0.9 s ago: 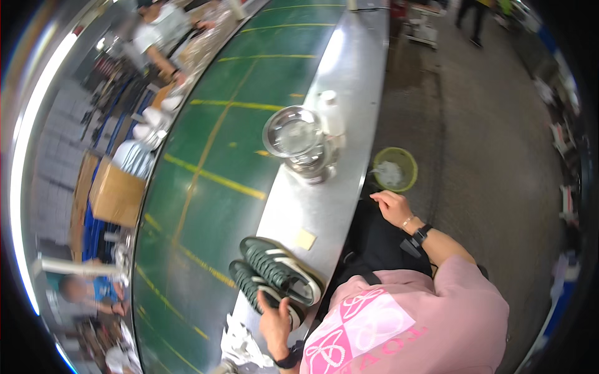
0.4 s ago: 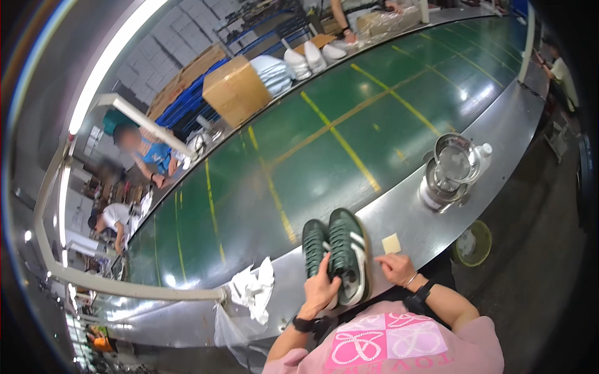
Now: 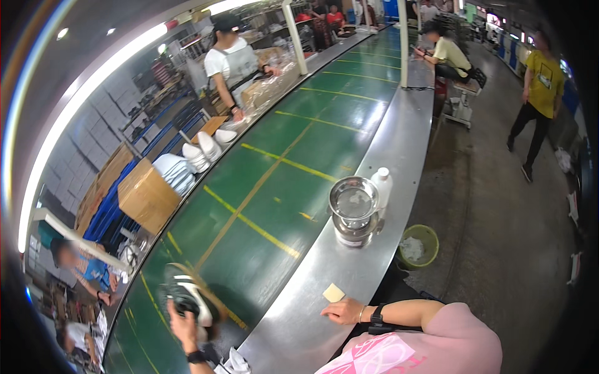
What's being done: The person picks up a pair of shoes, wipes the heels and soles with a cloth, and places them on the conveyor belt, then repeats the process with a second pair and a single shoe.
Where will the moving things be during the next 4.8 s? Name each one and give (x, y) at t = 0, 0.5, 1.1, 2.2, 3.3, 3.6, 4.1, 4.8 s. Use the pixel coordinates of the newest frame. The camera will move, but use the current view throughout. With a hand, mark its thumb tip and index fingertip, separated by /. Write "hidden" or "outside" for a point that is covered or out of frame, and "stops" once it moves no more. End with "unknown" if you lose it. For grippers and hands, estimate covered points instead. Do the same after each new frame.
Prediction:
green sneaker with white stripes: (195, 297) (174, 299) stops
green sneaker with white stripes: (178, 301) (160, 325) stops
small beige square pad: (333, 294) (333, 294) (333, 294) (333, 294) (340, 289) (330, 307) (326, 323) (310, 320)
left hand: (186, 314)/(169, 300) (289, 284)/(292, 272) outside (200, 325)/(193, 326) (211, 312)/(211, 306) (329, 320)/(332, 312) (326, 322)/(329, 318) (316, 322)/(311, 325)
right hand: (330, 313)/(324, 314) (330, 314)/(327, 313) (333, 312)/(329, 313) (334, 308)/(330, 309) (338, 291)/(336, 280) (336, 292)/(322, 294) (328, 317)/(319, 315) (350, 298)/(342, 291)

